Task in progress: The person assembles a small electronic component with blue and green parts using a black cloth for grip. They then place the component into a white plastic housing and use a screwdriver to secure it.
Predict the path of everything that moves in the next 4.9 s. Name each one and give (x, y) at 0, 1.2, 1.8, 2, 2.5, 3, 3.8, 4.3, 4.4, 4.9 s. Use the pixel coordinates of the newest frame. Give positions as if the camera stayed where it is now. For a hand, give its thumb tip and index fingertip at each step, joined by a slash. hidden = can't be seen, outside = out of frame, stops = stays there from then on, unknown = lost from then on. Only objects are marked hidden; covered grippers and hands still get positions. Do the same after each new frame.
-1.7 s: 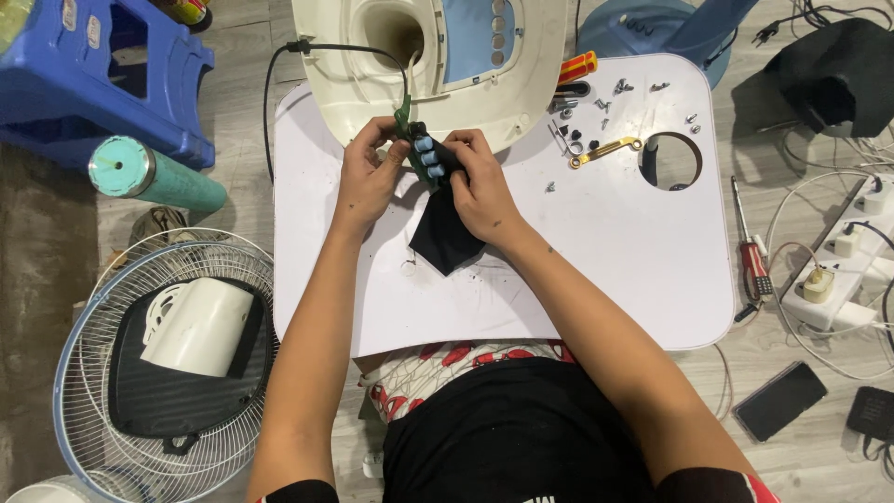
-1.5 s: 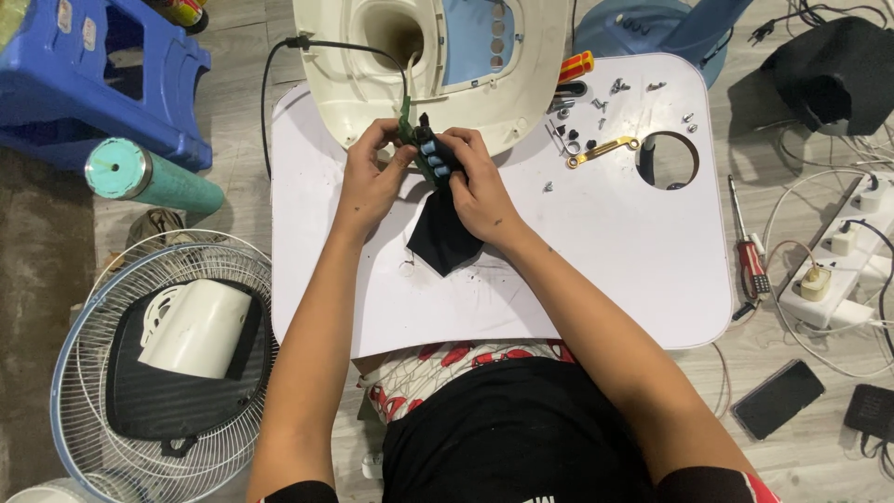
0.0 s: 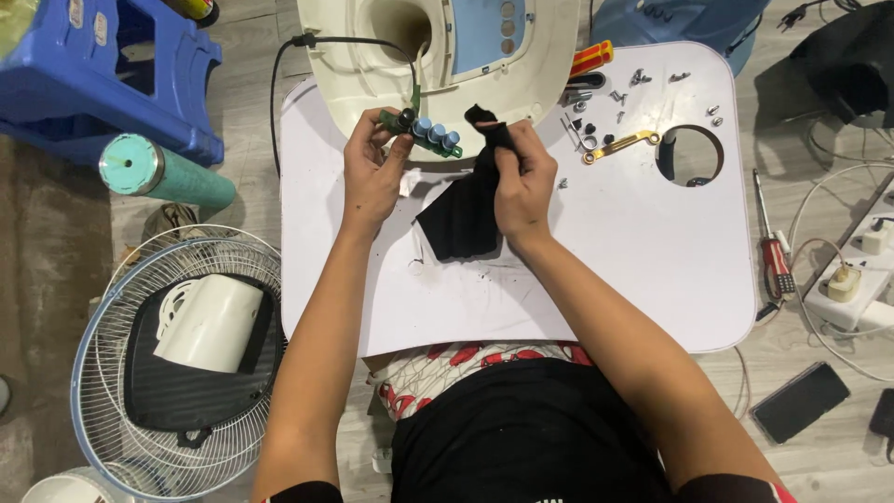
black cloth: (461, 212) (447, 223) (444, 225) (442, 222) (448, 220) (466, 206) (466, 206) (453, 214) stops
small metal scissors: (577, 137) (577, 137) (577, 137) (577, 137) (577, 137) hidden hidden (465, 154) (464, 154) hidden
left hand: (416, 128)/(408, 121) (425, 140)/(406, 138) (427, 141)/(413, 129) (427, 141)/(422, 118) (430, 141)/(424, 122) (435, 146)/(423, 125) (434, 139)/(422, 125) (434, 139)/(423, 128) (436, 140)/(425, 127) (438, 148)/(437, 135)
right hand: (498, 147)/(477, 133) (458, 170)/(437, 137) (440, 174)/(436, 139) (445, 169)/(437, 135) (447, 169)/(439, 140) (540, 120)/(524, 120) (574, 106)/(582, 106) (468, 173)/(449, 143) (465, 173)/(446, 143) (455, 170)/(443, 143)

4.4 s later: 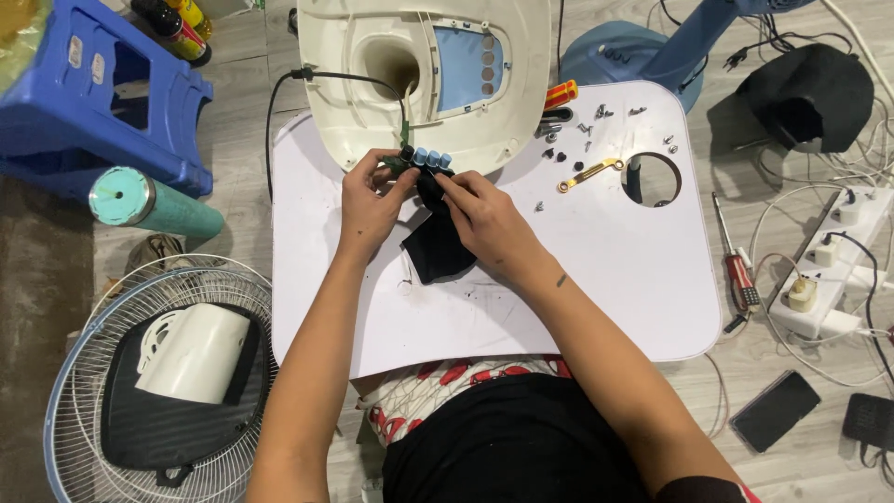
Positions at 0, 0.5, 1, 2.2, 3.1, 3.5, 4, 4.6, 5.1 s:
black cloth: (437, 238) (434, 240) (434, 241) (431, 245) (435, 243) (436, 244) (449, 254) stops
right hand: (448, 200)/(431, 173) (439, 198)/(428, 173) (438, 195)/(426, 175) (433, 200)/(426, 179) (436, 186)/(430, 172) (431, 189)/(435, 180) (451, 192)/(448, 180) (440, 185)/(435, 177) (450, 187)/(446, 176)

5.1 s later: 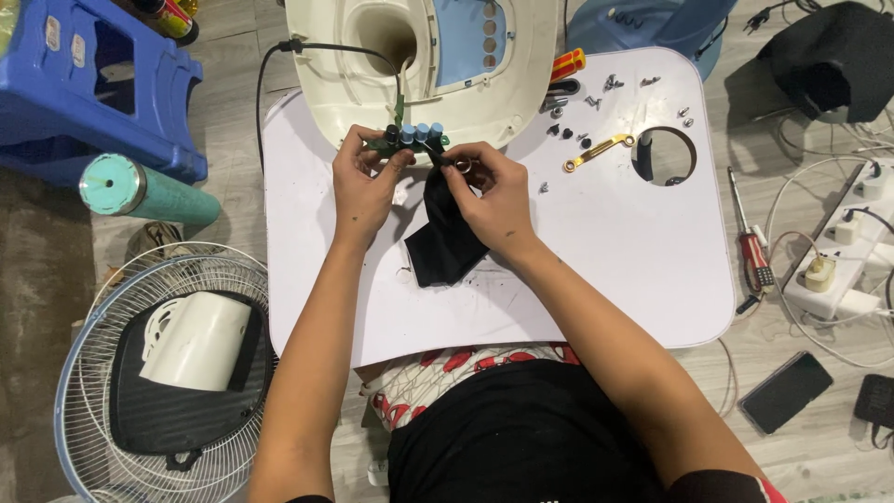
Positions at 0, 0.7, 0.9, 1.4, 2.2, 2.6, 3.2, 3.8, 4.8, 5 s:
green switch assembly with blue buttons: (409, 138) (414, 154) (423, 153) stops
small metal scissors: (453, 162) (460, 153) (445, 165) (441, 176) (449, 164) (450, 165) (457, 175) (465, 163) stops
left hand: (414, 148)/(391, 145) (429, 167)/(413, 151) (422, 166)/(409, 148) (422, 166)/(415, 154) (425, 166)/(429, 144) (426, 164)/(423, 146) (428, 168)/(425, 147) (426, 167)/(425, 149) (429, 161)/(419, 140) (431, 161)/(421, 137)
right hand: (447, 167)/(443, 155) (451, 156)/(456, 145) (436, 164)/(439, 151) (430, 176)/(430, 164) (436, 167)/(445, 155) (446, 169)/(450, 159) (452, 173)/(451, 168) (455, 165)/(460, 157) (452, 177)/(456, 156) (458, 170)/(451, 156)

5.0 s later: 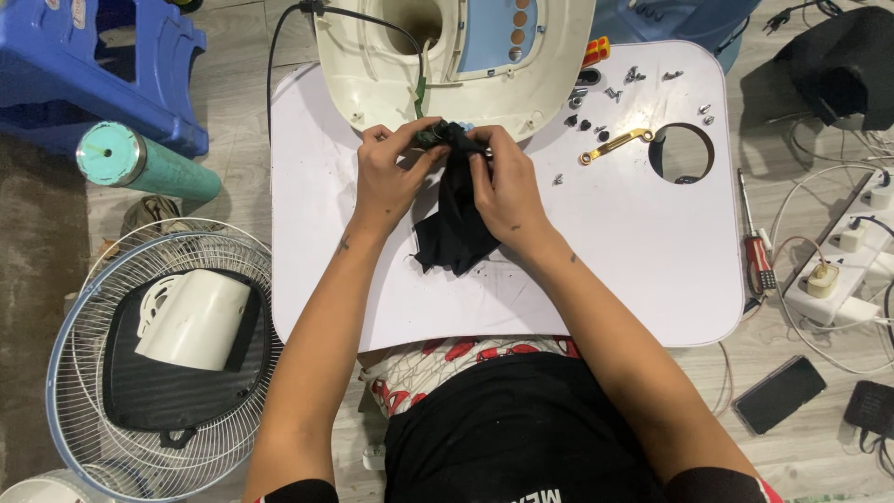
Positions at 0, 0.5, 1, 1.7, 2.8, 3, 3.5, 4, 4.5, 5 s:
small metal scissors: (481, 151) (472, 151) (467, 152) (468, 153) (462, 150) (467, 158) (459, 159) stops
left hand: (447, 144)/(439, 119) (445, 146)/(437, 106) (443, 147)/(439, 109) (442, 146)/(439, 117) (439, 146)/(440, 119) (435, 144)/(432, 114) (427, 147)/(440, 114) (429, 147)/(437, 111) (429, 143)/(443, 111) (436, 146)/(445, 116)
right hand: (475, 155)/(469, 140) (468, 152)/(458, 143) (461, 152)/(455, 138) (461, 160)/(458, 143) (454, 151)/(455, 138) (457, 159)/(459, 145) (453, 156)/(456, 144) (454, 161)/(457, 151) (453, 163)/(451, 152) (452, 160)/(450, 148)

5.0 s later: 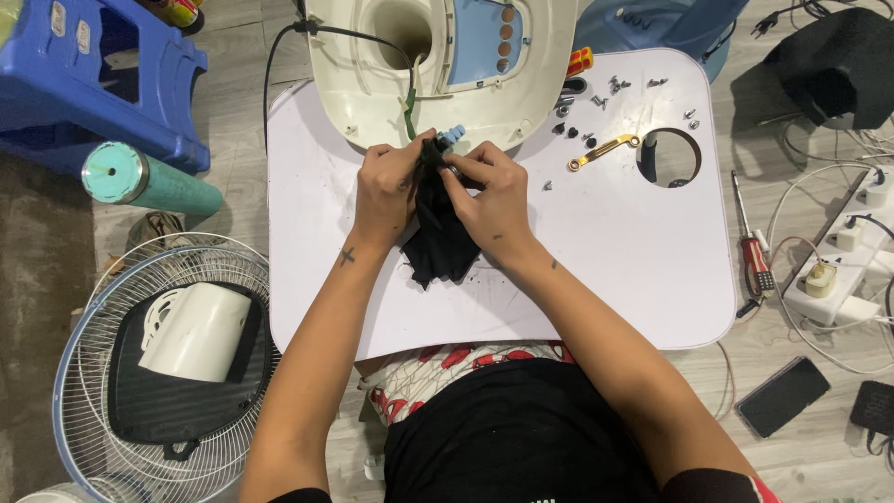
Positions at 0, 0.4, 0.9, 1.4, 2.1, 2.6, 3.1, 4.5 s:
green switch assembly with blue buttons: (441, 141) (438, 137) (426, 133) (423, 136) (442, 139) stops
small metal scissors: (453, 169) (452, 171) (470, 169) (484, 161) (453, 170) (455, 173) (454, 176) (450, 181)
left hand: (429, 155)/(436, 126) (419, 155)/(427, 119) (411, 146)/(414, 117) (424, 146)/(417, 117) (430, 154)/(430, 123) (426, 156)/(429, 125) (425, 156)/(432, 125) (427, 155)/(436, 124)
right hand: (444, 169)/(442, 156) (445, 172)/(444, 160) (455, 171)/(452, 158) (469, 159)/(469, 152) (444, 168)/(446, 158) (443, 170)/(443, 162) (439, 175)/(439, 165) (433, 175)/(436, 169)

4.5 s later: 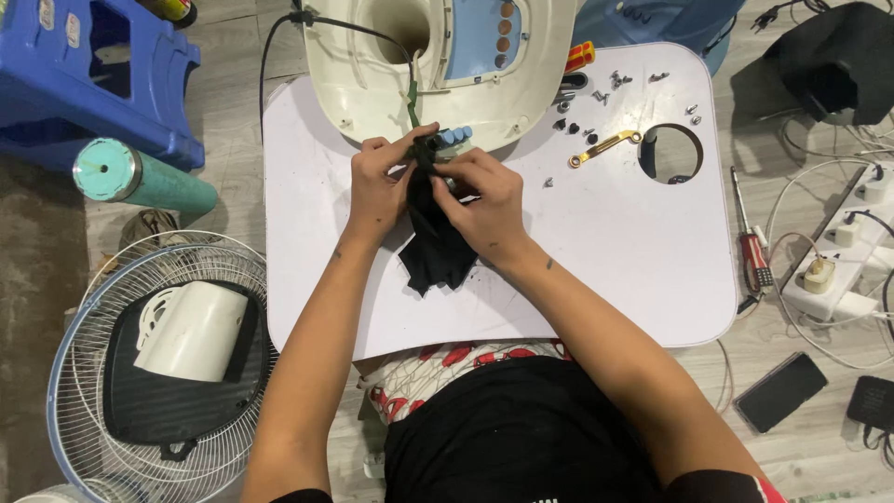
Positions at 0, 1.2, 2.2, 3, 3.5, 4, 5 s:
green switch assembly with blue buttons: (441, 141) (435, 138) (421, 130) (433, 141) (419, 133) (425, 134) (408, 127)
small metal scissors: (448, 180) (460, 170) (468, 176) (461, 172) (455, 180) (462, 171) (456, 172)
left hand: (426, 154)/(435, 123) (429, 150)/(425, 130) (416, 135)/(422, 148) (429, 151)/(423, 130) (412, 141)/(413, 127) (418, 140)/(417, 122) (394, 132)/(394, 115)
right hand: (432, 175)/(435, 168) (447, 162)/(451, 161) (457, 167)/(457, 162) (446, 162)/(450, 160) (446, 180)/(446, 173) (454, 164)/(454, 159) (452, 177)/(450, 171)

